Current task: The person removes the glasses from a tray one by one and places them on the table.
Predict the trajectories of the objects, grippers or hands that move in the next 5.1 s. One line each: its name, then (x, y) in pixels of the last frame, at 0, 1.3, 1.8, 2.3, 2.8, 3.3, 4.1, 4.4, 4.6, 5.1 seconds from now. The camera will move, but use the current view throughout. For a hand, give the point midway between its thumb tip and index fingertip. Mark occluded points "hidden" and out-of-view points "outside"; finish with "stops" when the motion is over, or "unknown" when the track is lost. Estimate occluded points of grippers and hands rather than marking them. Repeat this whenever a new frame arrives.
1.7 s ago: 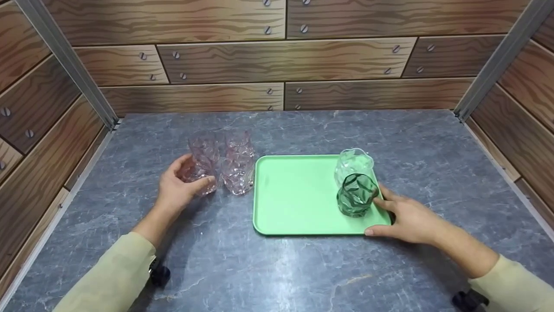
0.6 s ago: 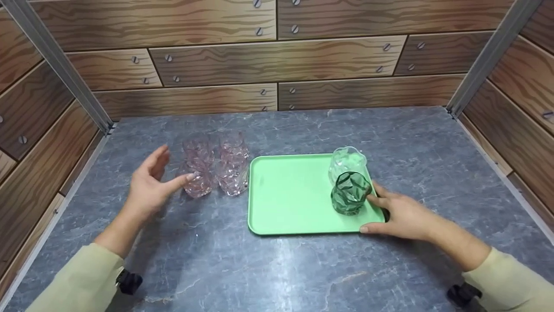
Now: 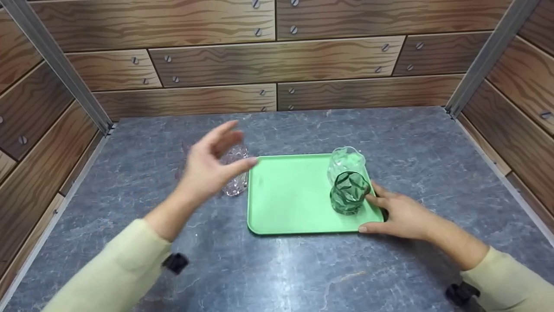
dark green faceted glass: (350, 192) (350, 192) (350, 192) (343, 196) (325, 194) (285, 183) (232, 195) (225, 199) (224, 200) (223, 204)
left hand: (256, 146) (358, 190) (358, 190) (352, 193) (334, 191) (293, 182) (241, 194) (234, 199) (233, 200) (232, 203)

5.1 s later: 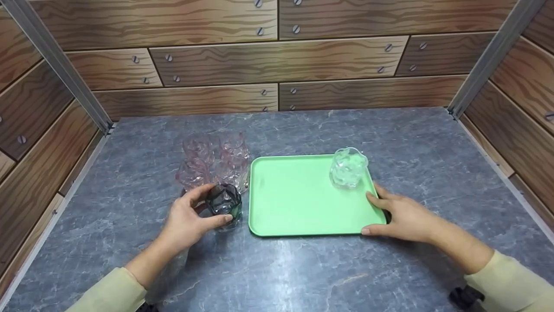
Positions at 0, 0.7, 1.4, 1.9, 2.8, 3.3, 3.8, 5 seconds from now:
left hand: (233, 205) (234, 206) (234, 207) (232, 206) (322, 148) (361, 144) (358, 159) (354, 157)

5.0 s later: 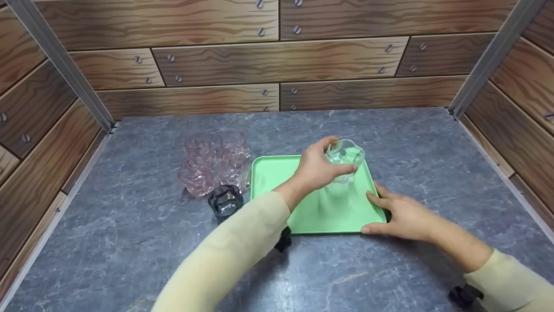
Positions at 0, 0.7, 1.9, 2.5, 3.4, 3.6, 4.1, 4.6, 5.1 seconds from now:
clear faceted glass: (345, 160) (310, 154) (217, 162) (185, 183) (181, 205) (183, 207) (185, 211) stops
left hand: (354, 156) (320, 152) (229, 160) (199, 179) (194, 201) stops

